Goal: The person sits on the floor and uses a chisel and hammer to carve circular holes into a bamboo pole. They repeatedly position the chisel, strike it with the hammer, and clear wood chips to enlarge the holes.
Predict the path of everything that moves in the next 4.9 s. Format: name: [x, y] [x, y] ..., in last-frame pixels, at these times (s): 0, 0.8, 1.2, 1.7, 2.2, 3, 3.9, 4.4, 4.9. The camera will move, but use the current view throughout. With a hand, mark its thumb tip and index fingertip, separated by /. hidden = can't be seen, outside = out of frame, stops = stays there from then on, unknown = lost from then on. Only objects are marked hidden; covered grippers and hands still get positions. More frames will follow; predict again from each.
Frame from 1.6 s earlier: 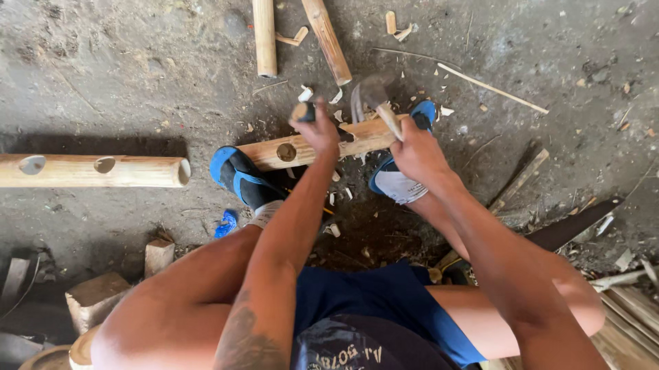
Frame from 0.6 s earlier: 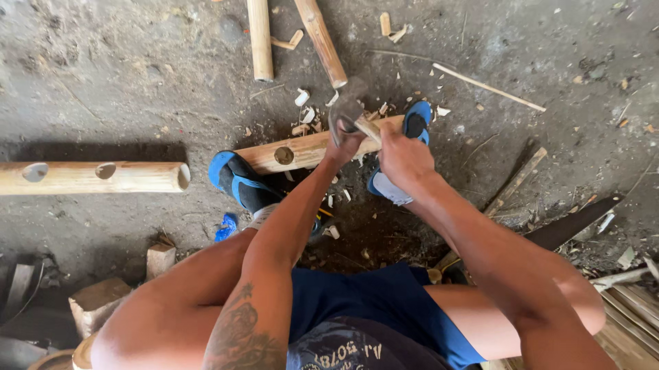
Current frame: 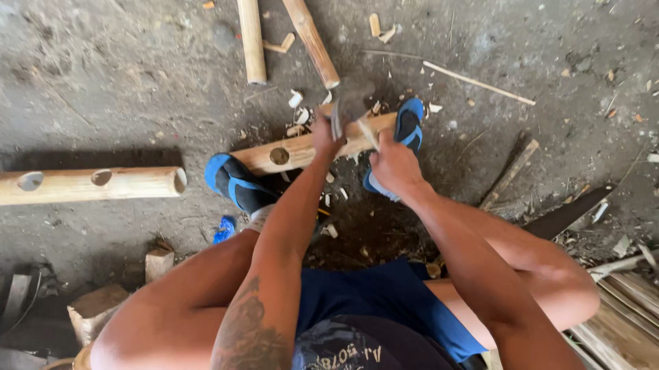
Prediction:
claw hammer with wooden handle: [360, 124] [386, 100] [358, 118] [374, 125] [376, 122] [385, 61] [368, 104] [358, 88] [358, 122]
wood-handled chisel: [339, 128] [343, 118] [343, 130] [314, 110] [329, 104] [334, 111] [329, 115] [329, 123] hidden
left hand: [349, 121]/[323, 111] [358, 130]/[353, 111] [355, 140]/[351, 127] [322, 106]/[298, 98] [348, 109]/[336, 93] [345, 123]/[344, 98] [344, 127]/[335, 105] [342, 136]/[337, 115] [350, 121]/[330, 96]
right hand: [377, 154]/[386, 141] [394, 137]/[400, 122] [376, 145]/[384, 132] [383, 158]/[391, 150] [383, 150]/[386, 146] [387, 108]/[394, 95] [378, 136]/[383, 125] [372, 128]/[377, 116] [373, 150]/[381, 140]

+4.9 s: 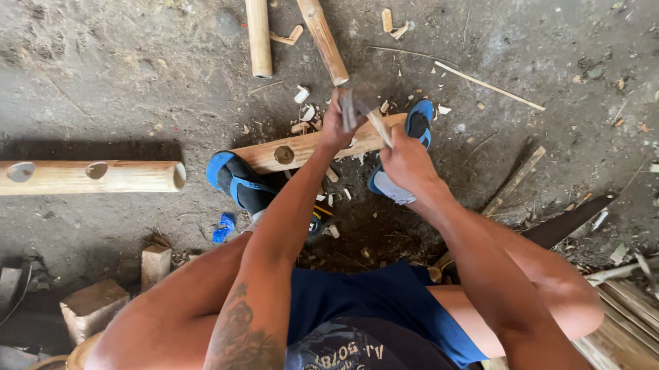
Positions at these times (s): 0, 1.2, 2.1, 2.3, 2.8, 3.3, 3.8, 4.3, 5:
claw hammer with wooden handle: [373, 117] [355, 124] [401, 110] [402, 107] [388, 103] [392, 97] [403, 121] [417, 161] [394, 175]
wood-handled chisel: hidden [341, 129] [355, 107] [360, 109] [359, 110] [361, 116] [326, 110] [367, 167] [364, 158]
left hand: [364, 115]/[343, 87] [366, 135]/[358, 121] [374, 117]/[360, 97] [379, 118]/[367, 98] [379, 125]/[372, 91] [374, 130]/[368, 103] [339, 105]/[310, 94] [371, 184]/[391, 161] [362, 175]/[370, 146]
right hand: [388, 148]/[396, 137] [377, 151]/[383, 133] [409, 143]/[413, 137] [410, 139]/[415, 133] [403, 139]/[411, 121] [402, 130]/[410, 121] [407, 153]/[415, 145] [409, 179]/[418, 180] [389, 189]/[388, 182]

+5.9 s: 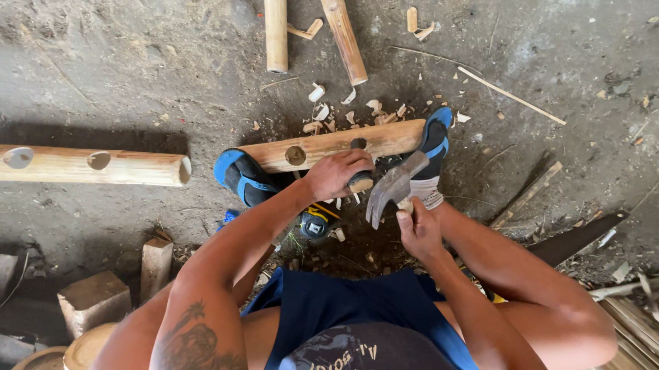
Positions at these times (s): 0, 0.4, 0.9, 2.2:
claw hammer with wooden handle: [401, 190] [383, 199] [376, 160] [397, 197]
wood-handled chisel: [359, 175] [361, 168] [357, 160] [369, 172]
left hand: [348, 194]/[367, 167] [357, 181]/[370, 156] [366, 170]/[372, 142] [355, 190]/[383, 177]
right hand: [399, 210]/[404, 208] [382, 206]/[387, 204] [381, 175]/[385, 172] [399, 219]/[407, 219]

